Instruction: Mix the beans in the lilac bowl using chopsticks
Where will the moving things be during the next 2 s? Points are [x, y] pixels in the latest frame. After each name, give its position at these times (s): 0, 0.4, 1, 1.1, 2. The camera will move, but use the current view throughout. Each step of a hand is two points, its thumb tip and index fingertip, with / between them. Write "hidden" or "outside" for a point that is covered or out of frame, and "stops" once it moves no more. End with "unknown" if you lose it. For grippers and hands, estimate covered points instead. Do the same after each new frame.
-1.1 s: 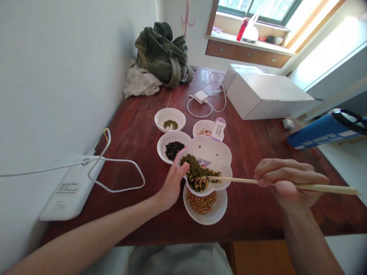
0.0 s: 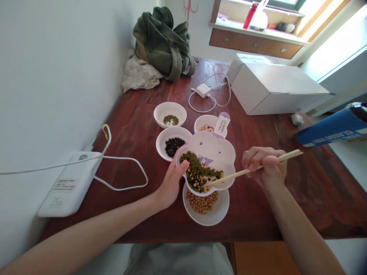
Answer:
pair of wooden chopsticks: [253, 168] [248, 168] [243, 169] [243, 169] [249, 170]
right hand: [273, 162]/[251, 173] [267, 154]/[247, 169] [264, 157]/[244, 171] [263, 157]/[243, 171] [270, 168]/[247, 174]

